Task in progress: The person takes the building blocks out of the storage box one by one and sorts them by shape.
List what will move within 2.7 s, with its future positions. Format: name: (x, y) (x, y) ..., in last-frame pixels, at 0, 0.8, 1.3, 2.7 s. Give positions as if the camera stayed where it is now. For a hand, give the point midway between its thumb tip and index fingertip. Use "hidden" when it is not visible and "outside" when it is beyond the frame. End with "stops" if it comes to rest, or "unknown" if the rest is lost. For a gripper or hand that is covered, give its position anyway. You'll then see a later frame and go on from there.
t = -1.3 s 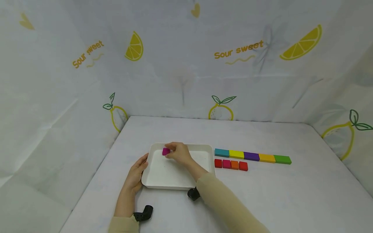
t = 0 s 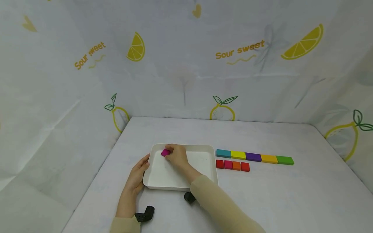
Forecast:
magenta cube block: (166, 153) (186, 147) (241, 147) (256, 168)
right hand: (170, 153) (192, 147) (248, 147) (262, 167)

